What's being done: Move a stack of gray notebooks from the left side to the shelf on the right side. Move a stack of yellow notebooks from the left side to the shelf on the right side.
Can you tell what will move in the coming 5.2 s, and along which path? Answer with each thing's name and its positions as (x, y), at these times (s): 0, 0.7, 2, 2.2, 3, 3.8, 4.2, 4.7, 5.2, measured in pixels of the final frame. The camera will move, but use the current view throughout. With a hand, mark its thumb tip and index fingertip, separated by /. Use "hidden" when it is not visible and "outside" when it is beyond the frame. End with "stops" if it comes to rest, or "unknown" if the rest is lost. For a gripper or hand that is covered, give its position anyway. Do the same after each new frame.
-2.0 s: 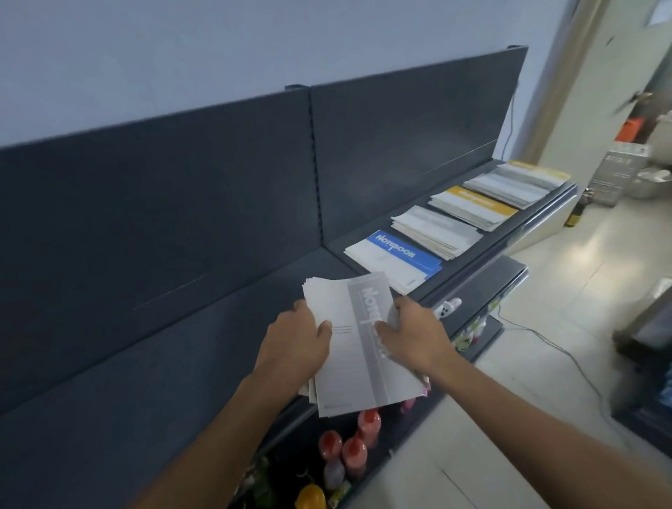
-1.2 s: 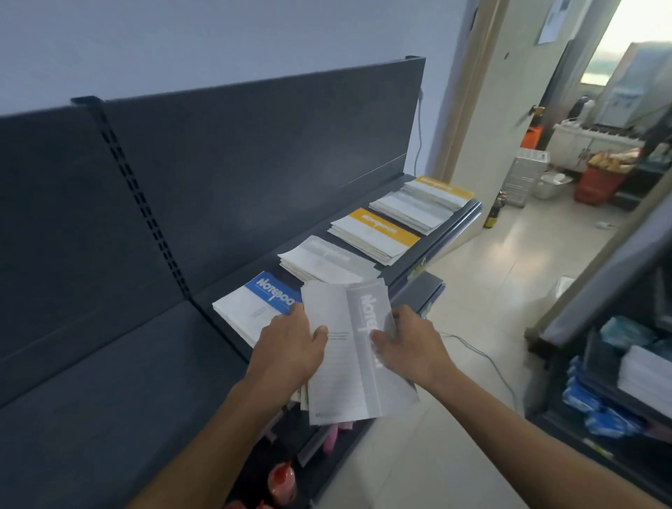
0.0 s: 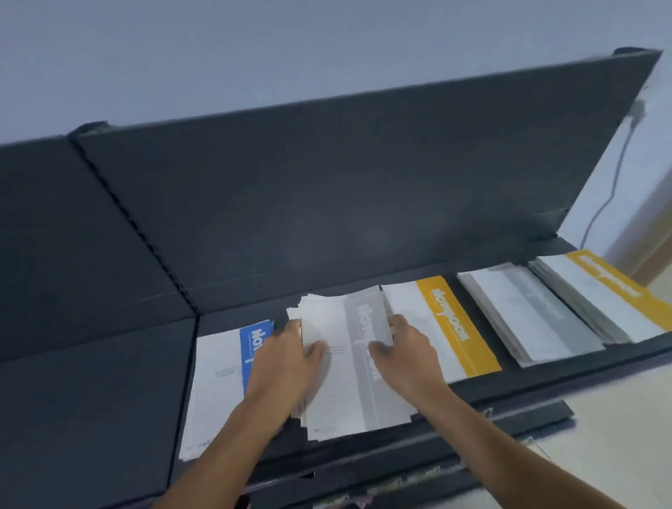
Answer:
left hand: (318, 333)/(303, 331) (314, 336)/(292, 335) outside outside outside outside outside outside outside
right hand: (379, 340)/(383, 323) (355, 339)/(367, 323) outside outside outside outside outside outside outside

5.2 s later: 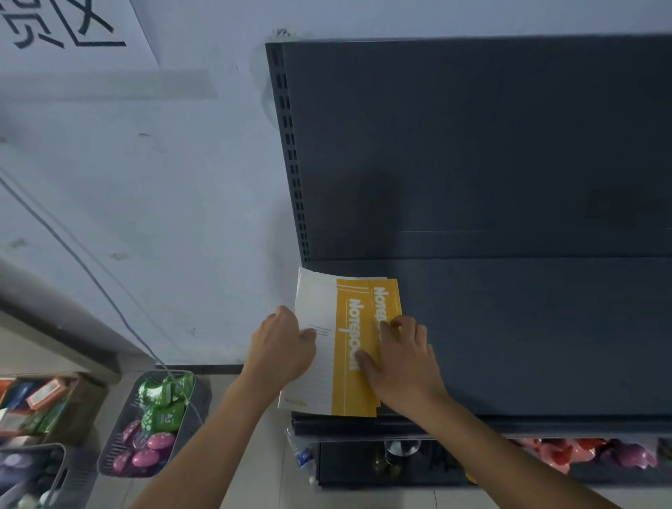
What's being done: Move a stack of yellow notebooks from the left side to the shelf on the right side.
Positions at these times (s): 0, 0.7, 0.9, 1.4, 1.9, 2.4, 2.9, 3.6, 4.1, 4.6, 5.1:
stack of yellow and white notebooks: (338, 343) (338, 334) (359, 319) (475, 334) (647, 373) outside outside outside outside outside outside
left hand: (306, 324)/(293, 328) (310, 309)/(301, 318) (332, 296)/(326, 301) (449, 295)/(437, 312) outside/(667, 340) outside outside outside outside outside outside
right hand: (357, 345)/(378, 328) (362, 336)/(381, 323) (380, 310)/(385, 319) (523, 324)/(530, 329) outside outside outside outside outside outside outside

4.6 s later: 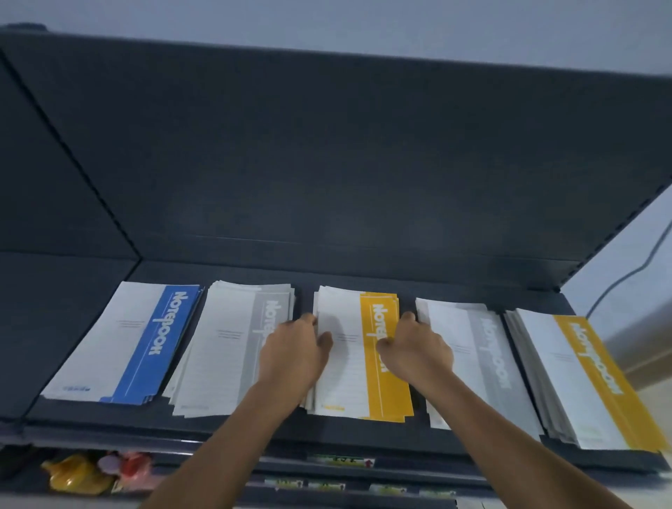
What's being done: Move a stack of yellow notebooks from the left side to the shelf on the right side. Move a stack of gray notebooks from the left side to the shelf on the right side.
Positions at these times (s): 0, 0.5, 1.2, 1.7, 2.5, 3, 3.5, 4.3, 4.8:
stack of yellow and white notebooks: (359, 354) (355, 356) (325, 344) stops
left hand: (328, 326)/(315, 329) (310, 322)/(301, 308) (35, 357)/(44, 343) outside outside outside outside outside outside
right hand: (387, 333)/(401, 332) (369, 311)/(383, 302) (98, 332)/(110, 312) outside outside outside outside outside outside

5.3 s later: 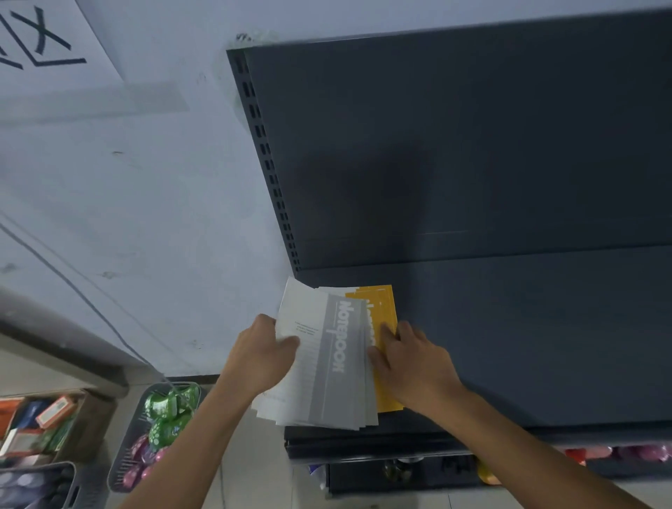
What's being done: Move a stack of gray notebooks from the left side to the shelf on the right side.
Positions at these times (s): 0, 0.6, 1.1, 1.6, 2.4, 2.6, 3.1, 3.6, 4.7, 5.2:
stack of gray and white notebooks: (320, 357) (361, 342) (449, 355) outside outside outside outside outside outside outside
left hand: (289, 337)/(280, 344) (330, 308)/(329, 304) (404, 311)/(399, 303) (620, 316)/(593, 299) outside outside outside outside outside outside
right hand: (372, 341)/(383, 334) (390, 308)/(394, 323) (482, 328)/(497, 349) outside outside outside outside outside outside outside

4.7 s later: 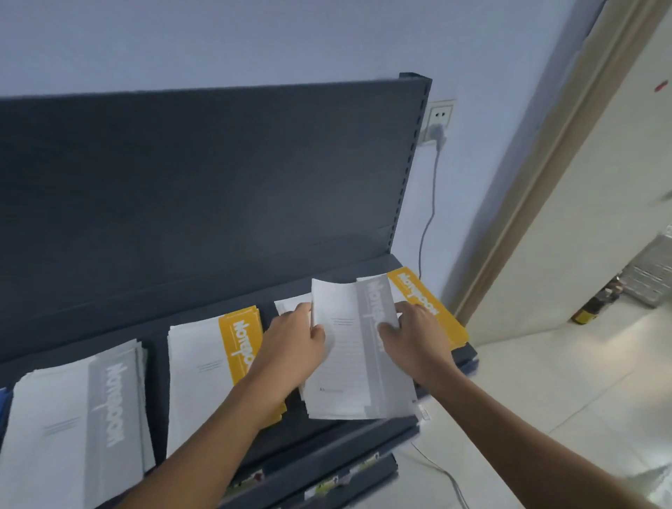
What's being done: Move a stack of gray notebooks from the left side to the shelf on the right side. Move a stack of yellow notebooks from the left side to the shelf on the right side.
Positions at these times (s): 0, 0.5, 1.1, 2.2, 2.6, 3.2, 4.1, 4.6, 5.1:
stack of gray and white notebooks: (357, 348) (336, 337) (336, 340) (331, 330) stops
left hand: (316, 319)/(319, 308) (299, 316)/(293, 309) (300, 319)/(281, 311) (2, 492)/outside outside unknown
right hand: (390, 319)/(391, 316) (356, 306)/(364, 302) (351, 306)/(357, 292) (86, 426)/(84, 407) outside unknown

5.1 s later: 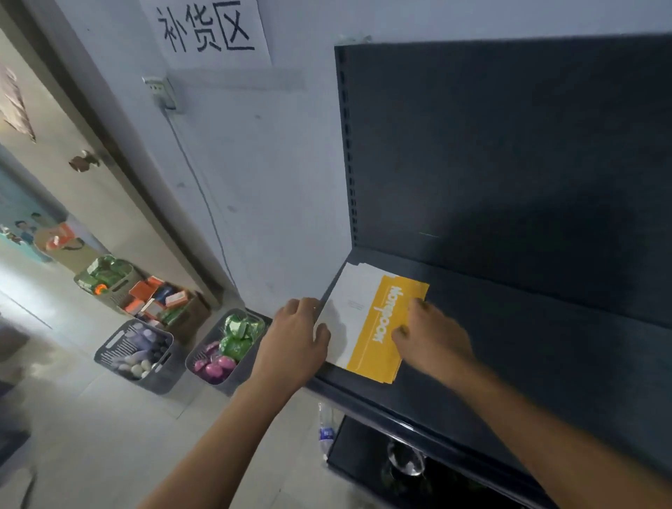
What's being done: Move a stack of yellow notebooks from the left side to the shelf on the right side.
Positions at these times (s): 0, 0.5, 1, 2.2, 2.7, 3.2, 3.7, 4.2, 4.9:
stack of yellow and white notebooks: (370, 321) (369, 321) (356, 324) (403, 328) (645, 435) outside hidden hidden hidden
left hand: (321, 322)/(316, 300) (343, 297)/(337, 289) (337, 301)/(327, 299) (376, 288)/(375, 295) (610, 366)/(597, 352) outside unknown
right hand: (400, 322)/(410, 312) (393, 317)/(408, 324) (379, 320)/(393, 320) (425, 317)/(434, 328) outside outside unknown

